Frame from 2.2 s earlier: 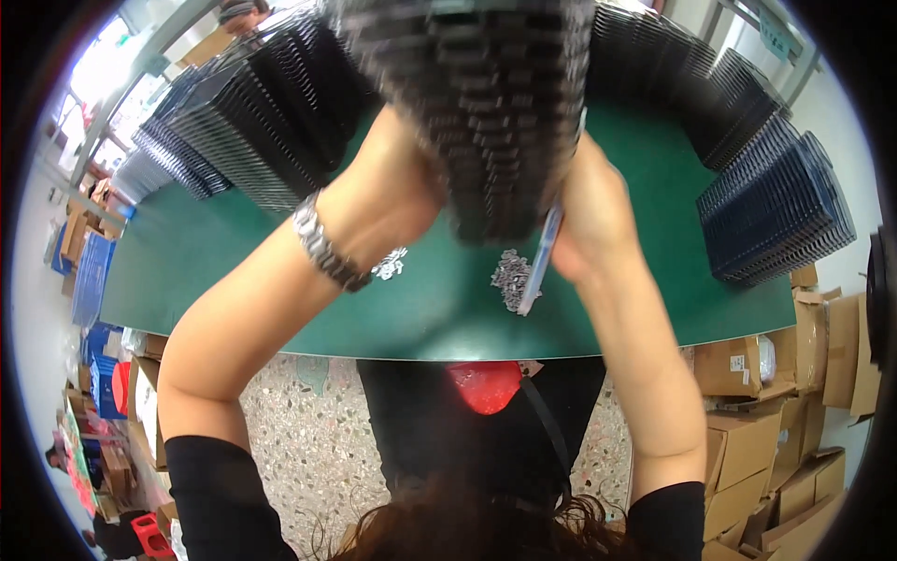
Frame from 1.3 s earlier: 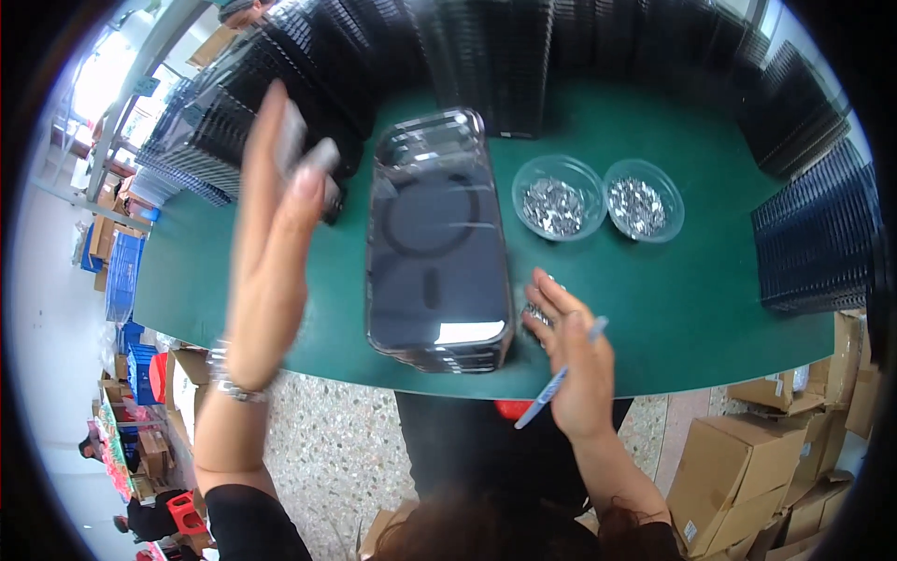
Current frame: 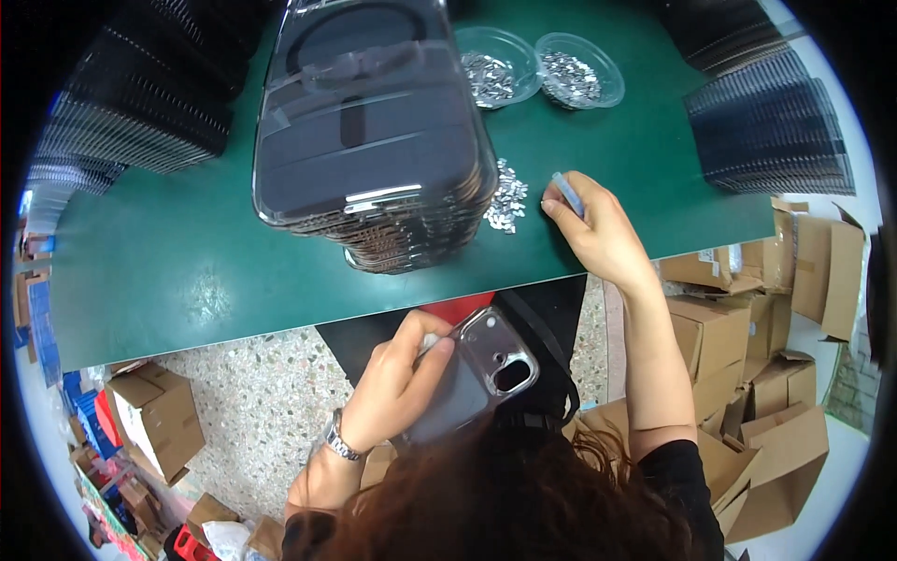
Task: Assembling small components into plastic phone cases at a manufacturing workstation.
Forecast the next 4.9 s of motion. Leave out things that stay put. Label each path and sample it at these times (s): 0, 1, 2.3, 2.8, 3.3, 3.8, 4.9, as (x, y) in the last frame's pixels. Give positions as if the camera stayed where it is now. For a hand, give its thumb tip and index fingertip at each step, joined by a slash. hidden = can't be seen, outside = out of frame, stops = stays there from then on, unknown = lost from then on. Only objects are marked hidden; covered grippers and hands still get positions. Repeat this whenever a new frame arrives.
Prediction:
light blue pen tool: (572, 199) (631, 262) (611, 320) (587, 339) (582, 344) (585, 325) (534, 76)
clear dark phone case: (465, 379) (527, 339) (496, 371) (496, 378) (499, 387) (500, 376) (514, 345)
left hand: (445, 344)/(446, 336) (526, 288)/(525, 283) (490, 345)/(493, 327) (481, 357)/(484, 345) (479, 357)/(477, 342) (485, 352)/(475, 346) (513, 308)/(516, 296)
right hand: (549, 202)/(553, 202) (587, 269)/(589, 261) (529, 340)/(516, 298) (518, 351)/(516, 340) (507, 355)/(499, 319) (518, 349)/(502, 314) (490, 89)/(480, 80)

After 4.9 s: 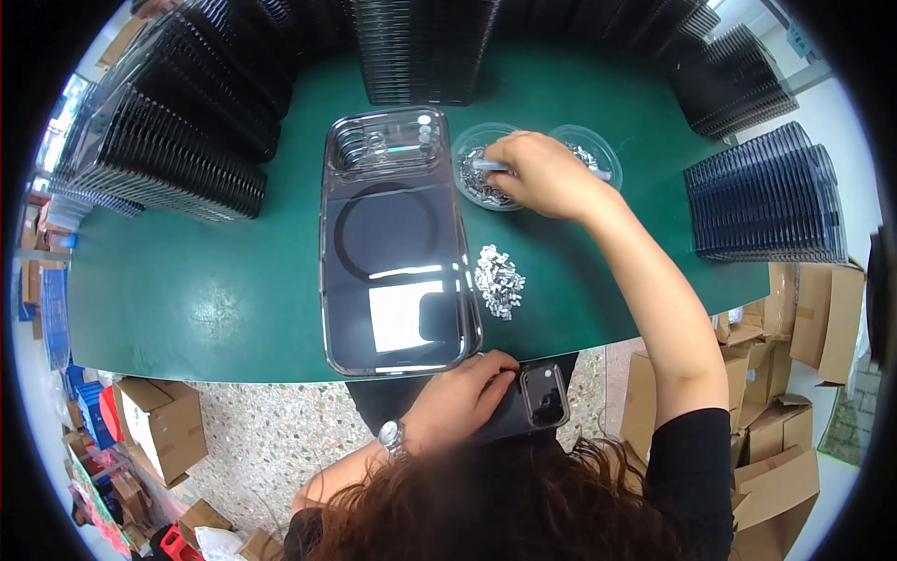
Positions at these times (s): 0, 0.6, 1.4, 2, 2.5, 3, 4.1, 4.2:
light blue pen tool: (540, 170) (570, 353) (540, 385) (563, 396) (535, 390) (548, 332) (570, 243) (571, 224)
clear dark phone case: (507, 404) (514, 403) (514, 409) (505, 418) (449, 434) (271, 362) (296, 347) (296, 347)
clear dark phone case: (395, 241) (395, 241) (395, 241) (395, 241) (395, 241) (395, 241) (161, 372) (186, 375)
left hand: (505, 379)/(509, 368) (502, 375)/(502, 369) (509, 385)/(501, 379) (497, 395)/(491, 390) (440, 442)/(440, 414) (296, 369)/(253, 355) (128, 419)/(108, 293) (150, 414)/(138, 309)
right hand: (499, 183)/(491, 172) (541, 363)/(540, 352) (522, 386)/(523, 376) (517, 401)/(519, 388) (474, 416)/(476, 394) (530, 322)/(530, 310) (532, 229)/(526, 211) (526, 210)/(518, 193)

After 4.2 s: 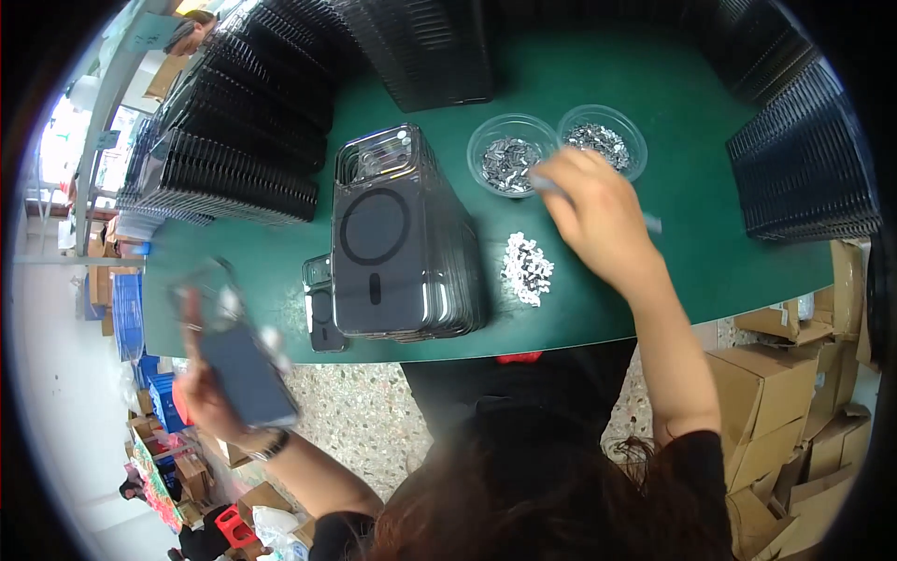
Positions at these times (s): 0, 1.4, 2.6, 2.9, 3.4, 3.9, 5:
light blue pen tool: (594, 203) (597, 357) (560, 373) (566, 376) (591, 384) (589, 315) (604, 348)
clear dark phone case: (238, 351) (527, 405) (514, 413) (512, 416) (522, 415) (509, 399) (516, 403)
left hand: (197, 372)/(198, 296) (532, 366)/(530, 362) (522, 382)/(519, 374) (516, 386)/(513, 381) (519, 386)/(507, 382) (503, 372)/(507, 361) (511, 372)/(514, 362)
right hand: (545, 193)/(536, 177) (568, 371)/(561, 362) (543, 383)/(545, 372) (547, 385)/(546, 369) (538, 390)/(545, 383) (558, 307)/(553, 298) (562, 349)/(559, 333)

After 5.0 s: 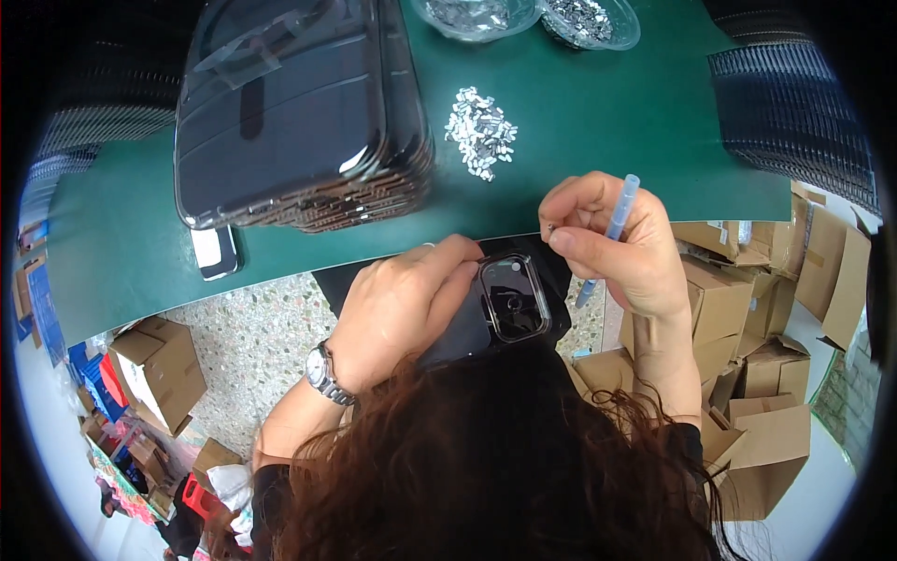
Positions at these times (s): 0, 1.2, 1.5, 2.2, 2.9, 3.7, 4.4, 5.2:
light blue pen tool: (608, 238) (551, 281) (566, 286) (558, 289) (543, 213) (555, 207) (550, 198) (535, 6)
clear dark phone case: (474, 311) (462, 316) (465, 327) (474, 329) (200, 276) (205, 213) (224, 261) (224, 261)
clear dark phone case: (278, 101) (278, 101) (278, 101) (278, 101) (278, 101) (278, 101) (133, 31) (398, 312)
left hand: (467, 270)/(469, 256) (476, 280)/(463, 271) (474, 292)/(463, 285) (458, 301)/(454, 292) (236, 317)/(217, 277) (242, 227)/(178, 218) unknown
right hand: (551, 236)/(543, 215) (504, 293)/(495, 258) (504, 302)/(498, 255) (493, 294)/(493, 274) (519, 199)/(516, 181) (535, 198)/(535, 186) (529, 193)/(532, 179) (472, 12)/(468, 1)

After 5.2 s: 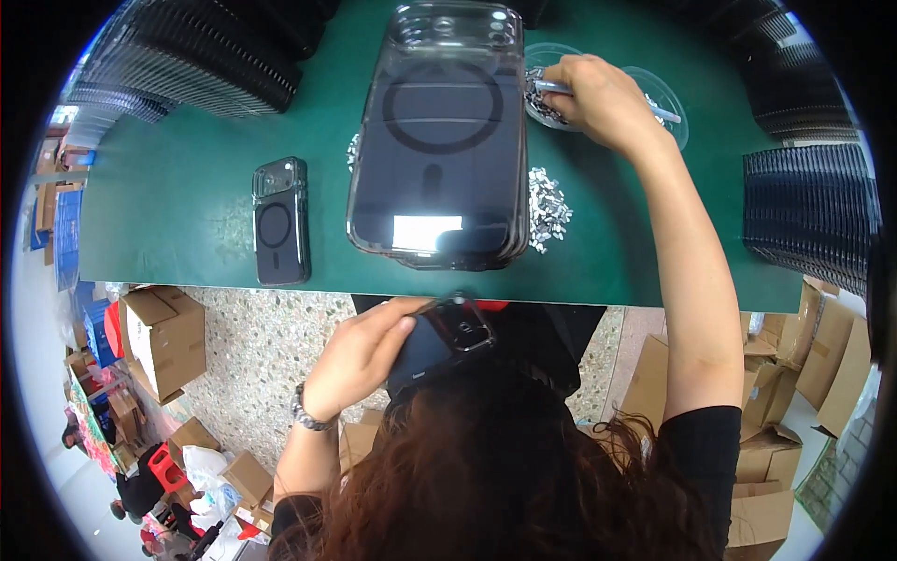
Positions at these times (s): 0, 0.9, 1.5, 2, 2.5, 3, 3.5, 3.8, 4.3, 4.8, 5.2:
light blue pen tool: (605, 101) (584, 310) (573, 337) (574, 351) (604, 287) (596, 281) (579, 323) (580, 326) (578, 342) (571, 347) (532, 336)
clear dark phone case: (435, 348) (499, 353) (501, 361) (501, 372) (497, 362) (498, 359) (504, 359) (502, 362) (498, 363) (492, 364) (443, 366)
left hand: (406, 323)/(422, 299) (505, 315)/(502, 310) (508, 332)/(505, 321) (504, 340)/(500, 334) (499, 332)/(506, 321) (500, 327)/(507, 317) (513, 316)/(510, 311) (509, 322)/(508, 316) (510, 331)/(498, 324) (491, 337)/(485, 335) (433, 381)/(440, 354)
right hand: (553, 97)/(550, 84) (539, 325)/(535, 310) (542, 342)/(537, 323) (523, 346)/(530, 335) (564, 276)/(559, 259) (566, 270)/(566, 261) (545, 331)/(542, 315) (539, 327)/(544, 320) (537, 342)/(533, 316) (517, 340)/(520, 320) (468, 350)/(471, 324)

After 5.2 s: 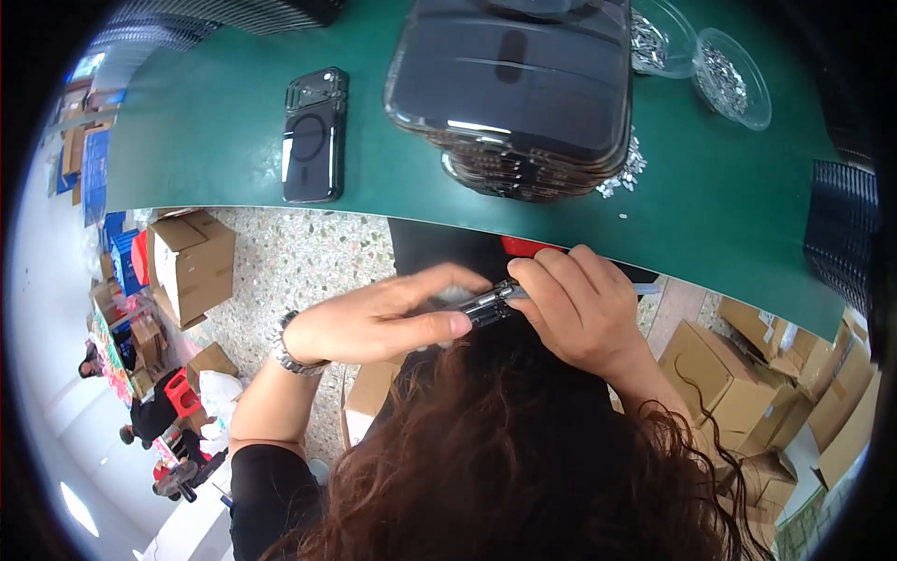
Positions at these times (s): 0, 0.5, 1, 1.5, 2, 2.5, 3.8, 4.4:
light blue pen tool: (589, 290) (638, 237) (643, 240) (635, 237) (641, 235) (653, 254) (627, 290) (634, 305)
clear dark phone case: (479, 309) (288, 158) (315, 129) (320, 131) (327, 135) stops
clear dark phone case: (512, 56) (512, 56) (512, 56) (512, 56) (147, 139) (467, 301) (530, 315) (535, 323)
left hand: (467, 324)/(478, 294) (313, 180)/(247, 137) (347, 172)/(276, 118) unknown
right hand: (512, 294)/(521, 263) (625, 224)/(626, 203) (631, 227)/(632, 213) (621, 228)/(630, 209) (631, 229)/(628, 211) (625, 246)/(632, 239) (603, 295)/(605, 270) (577, 294)/(580, 276)

